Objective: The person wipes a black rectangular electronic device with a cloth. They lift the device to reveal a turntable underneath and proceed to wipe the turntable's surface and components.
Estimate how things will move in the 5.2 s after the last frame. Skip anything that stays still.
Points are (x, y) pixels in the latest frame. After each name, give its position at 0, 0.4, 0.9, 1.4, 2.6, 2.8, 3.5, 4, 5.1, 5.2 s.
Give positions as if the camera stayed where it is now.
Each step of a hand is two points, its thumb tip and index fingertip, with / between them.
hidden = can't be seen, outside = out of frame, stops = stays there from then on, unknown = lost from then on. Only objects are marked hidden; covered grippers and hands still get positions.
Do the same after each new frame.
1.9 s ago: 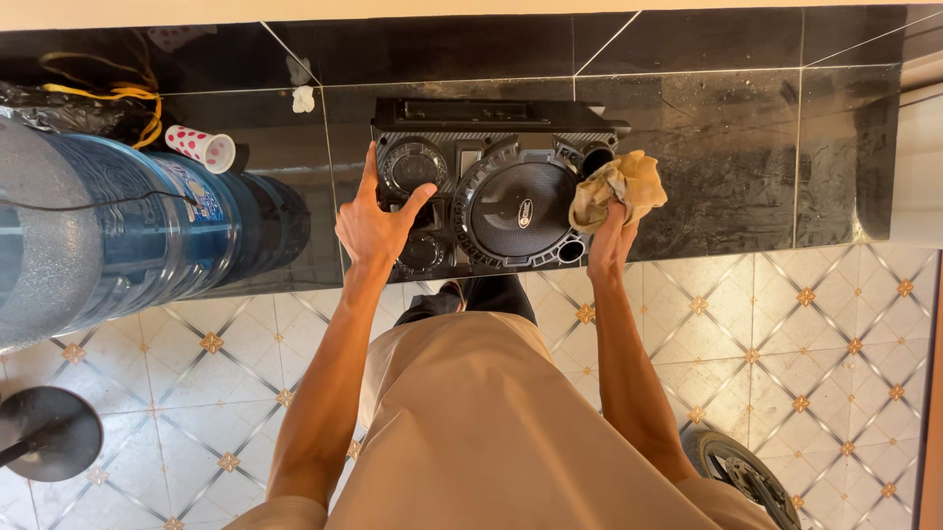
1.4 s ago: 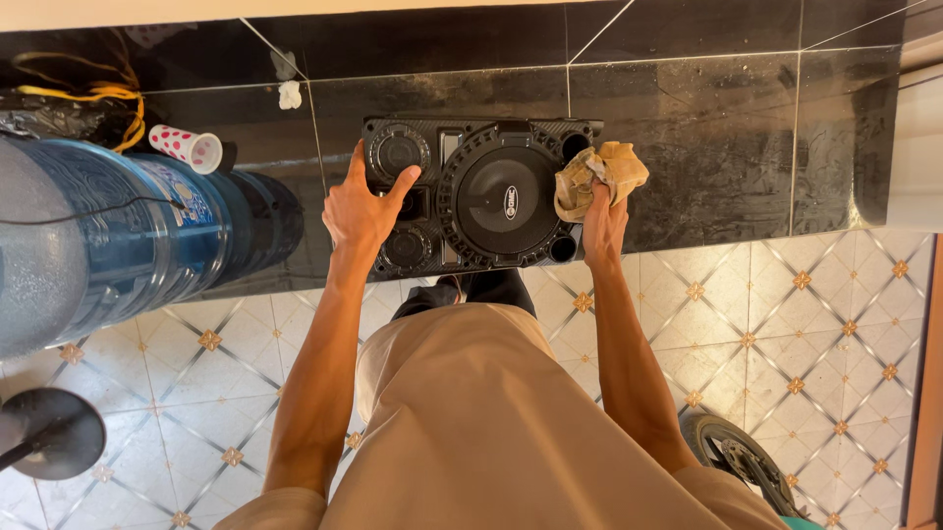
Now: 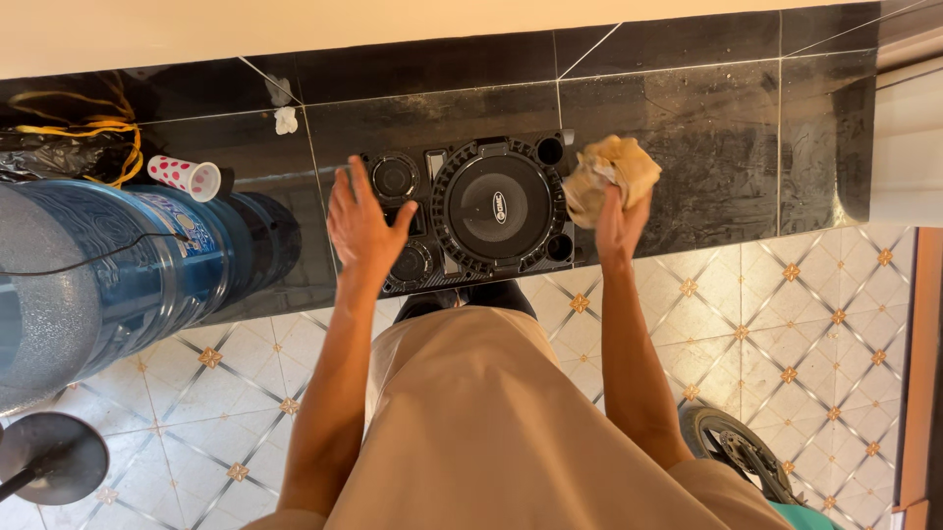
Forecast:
tan cleaning cloth: (610, 177) (535, 149) (537, 163) (541, 213) (537, 211) (531, 188) (541, 167) (532, 187) (527, 171) (526, 171)
left hand: (416, 202)/(353, 158) (518, 215)/(496, 167) (511, 211)/(498, 162) (508, 211)/(498, 162) (508, 212)/(496, 161) (504, 208)/(497, 162) (505, 205)/(497, 162) (503, 208)/(496, 163) stops
right hand: (615, 180)/(619, 166) (525, 175)/(540, 130) (535, 177)/(542, 148) (540, 233)/(550, 202) (520, 227)/(547, 186) (513, 207)/(545, 153) (539, 174)/(547, 141) (518, 196)/(548, 156) (502, 185)/(536, 156) (506, 179)/(539, 159)

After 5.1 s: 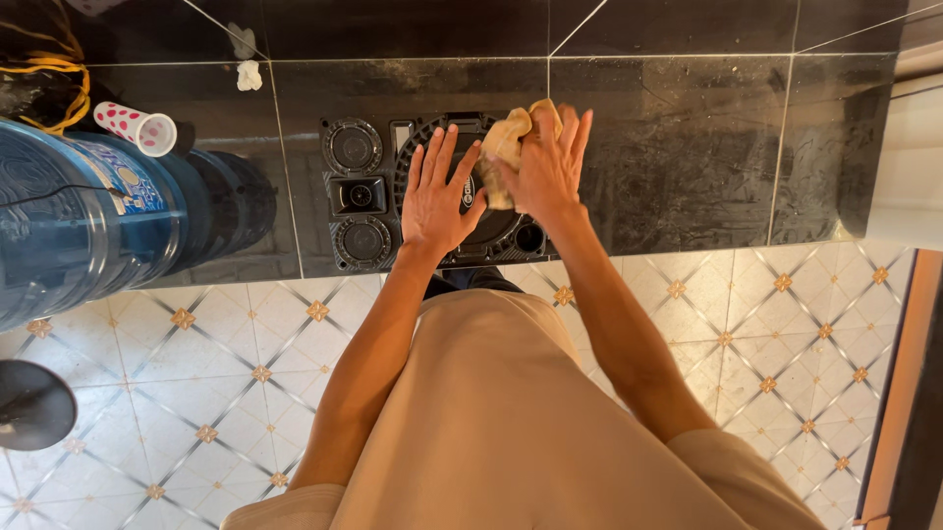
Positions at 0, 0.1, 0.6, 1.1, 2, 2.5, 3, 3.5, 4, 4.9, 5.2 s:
black rectangular speaker: (438, 191) (436, 188) (433, 189) (433, 189) (435, 188) (431, 175) (444, 165) (454, 163) (459, 169) (467, 160) (463, 154)
tan cleaning cloth: (511, 147) (510, 148) (522, 158) (527, 183) (458, 135) (473, 120) (508, 143) (526, 173) (512, 211) (525, 206) (521, 198)
left hand: (480, 192)/(477, 138) (481, 190)/(474, 138) (481, 189)/(477, 136) (479, 187)/(477, 139) (430, 263)/(338, 265) (428, 240)/(334, 239) (424, 220)/(334, 188) (418, 197)/(338, 133) (410, 161)/(363, 89) (445, 188)/(387, 144) (440, 179)/(384, 135)
right hand: (484, 161)/(522, 132) (488, 155)/(526, 135) (495, 200)/(537, 125) (502, 198)/(536, 168) (448, 160)/(457, 93) (459, 132)/(486, 80) (487, 171)/(525, 99) (503, 193)/(554, 138) (489, 234)/(545, 174) (506, 216)/(550, 182) (497, 213)/(542, 173)

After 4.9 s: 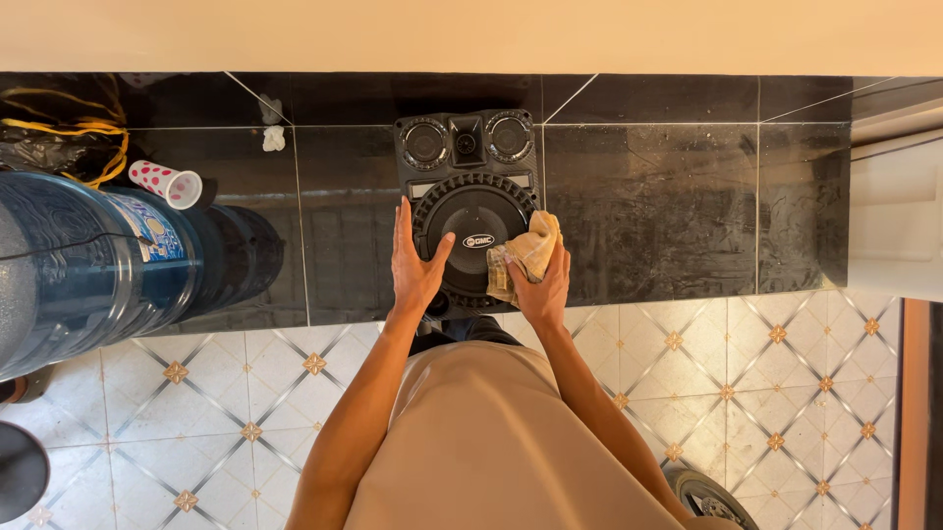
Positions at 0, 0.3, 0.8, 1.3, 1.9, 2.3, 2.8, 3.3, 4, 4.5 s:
tan cleaning cloth: (526, 252) (522, 245) (493, 243) (496, 186) (499, 144) (492, 158) (507, 216) (513, 278) (507, 233) (511, 221)
left hand: (453, 235)/(402, 197) (449, 227)/(399, 189) (461, 226)/(450, 185) (460, 228)/(454, 189) (473, 231)/(452, 188) (481, 230)/(443, 186) (477, 231)/(435, 182) stops
right hand: (509, 261)/(548, 231) (500, 258)/(540, 222) (482, 272)/(496, 218) (488, 213)/(505, 158) (487, 167)/(525, 104) (481, 180)/(497, 129) (501, 234)/(514, 196) (503, 301)/(527, 255) (497, 249)/(523, 203) (510, 230)/(528, 200)

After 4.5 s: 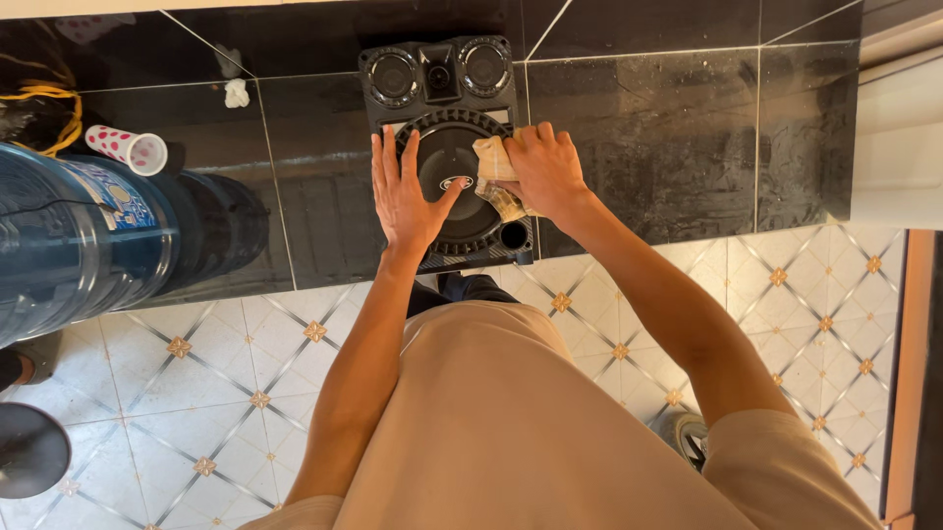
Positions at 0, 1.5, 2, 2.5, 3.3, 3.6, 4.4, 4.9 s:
tan cleaning cloth: (500, 172) (491, 176) (483, 166) (469, 92) (490, 174) (495, 195) (481, 187) (479, 124)
left hand: (462, 181)/(413, 130) (456, 180)/(408, 132) (448, 177)/(409, 133) (460, 184)/(409, 138) (438, 177)/(413, 135) stops
right hand: (499, 182)/(517, 148) (472, 202)/(501, 135) (464, 196)/(484, 133) (455, 107)/(485, 39) (472, 204)/(496, 136) (475, 222)/(512, 159) (462, 217)/(479, 150) (462, 142)/(492, 80)

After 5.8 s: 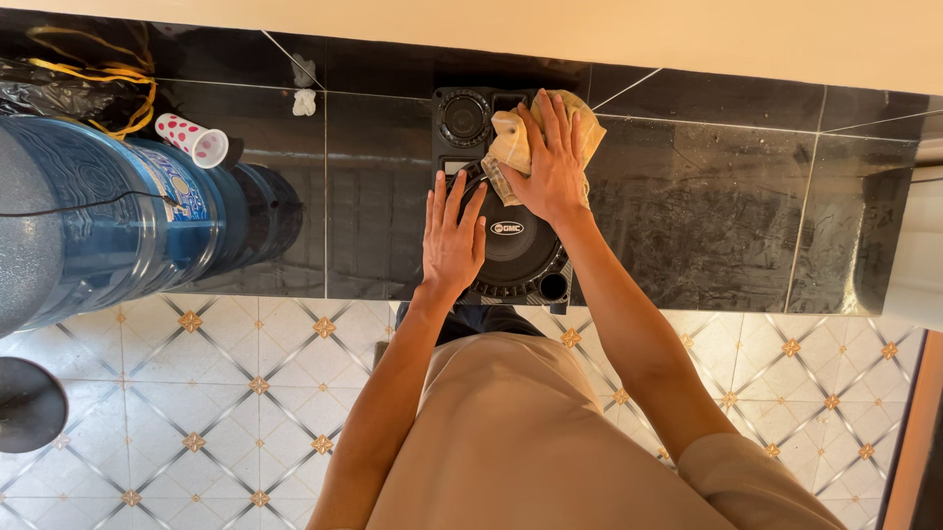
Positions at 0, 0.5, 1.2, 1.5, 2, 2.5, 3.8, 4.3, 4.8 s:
black rectangular speaker: (501, 199) (501, 200) (501, 199) (500, 201) (502, 201) (501, 203) (510, 203) (524, 203) (521, 206)
tan cleaning cloth: (536, 144) (539, 194) (527, 268) (517, 259) (501, 230) (494, 143) (492, 224) (463, 287) (474, 256)
left hand: (482, 217)/(481, 184) (474, 217)/(479, 187) (476, 216)/(479, 186) (476, 217)/(477, 185) (472, 219)/(450, 177) (483, 220)/(452, 176) (476, 222)/(445, 179) (469, 211)/(460, 166) (460, 208)/(456, 168)
right hand: (501, 163)/(522, 104) (504, 220)/(522, 164) (485, 303)/(512, 238) (485, 293)/(541, 222) (489, 242)/(501, 192) (482, 163)/(505, 106) (470, 252)/(484, 198) (445, 309)/(459, 258) (459, 290)/(477, 231)

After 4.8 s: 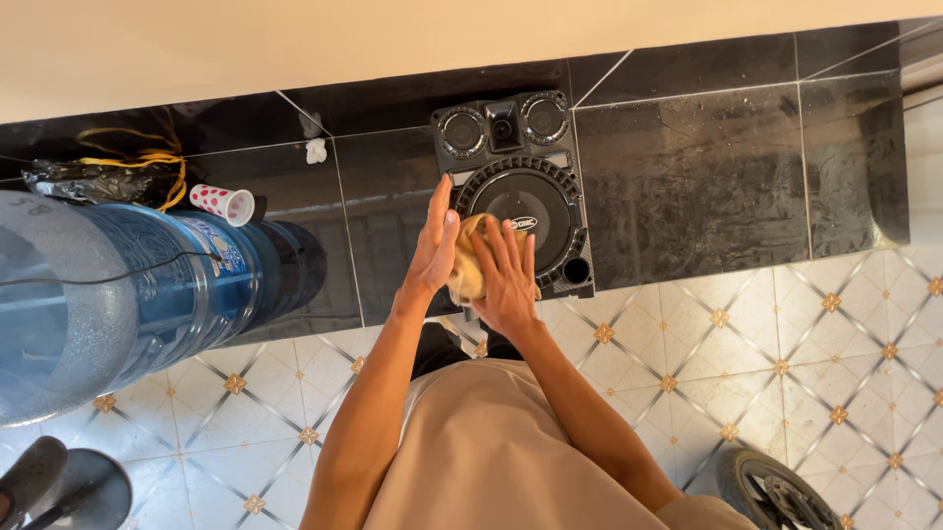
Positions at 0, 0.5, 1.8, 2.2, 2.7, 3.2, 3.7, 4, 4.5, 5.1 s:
black rectangular speaker: (511, 202) (491, 211) (493, 206) (496, 198) (495, 203) stops
tan cleaning cloth: (476, 258) (466, 179) (477, 238) (489, 261) (510, 272) (507, 195) (512, 132) (505, 127) (517, 161) (535, 234)
left hand: (455, 212)/(445, 178) (452, 233)/(423, 196) (429, 230)/(436, 200) (451, 225)/(466, 204) (476, 231)/(467, 204) (475, 232)/(467, 203) (482, 233)/(468, 202) (482, 233)/(467, 201) (483, 230)/(474, 195) (485, 228)/(475, 194)
right hand: (468, 293)/(475, 233) (460, 199)/(474, 143) (472, 267)/(467, 210) (479, 294)/(481, 241) (506, 297)/(517, 249) (497, 217)/(523, 165) (507, 148)/(539, 98) (500, 149)/(516, 97) (509, 193)/(532, 136) (525, 262)/(554, 214)

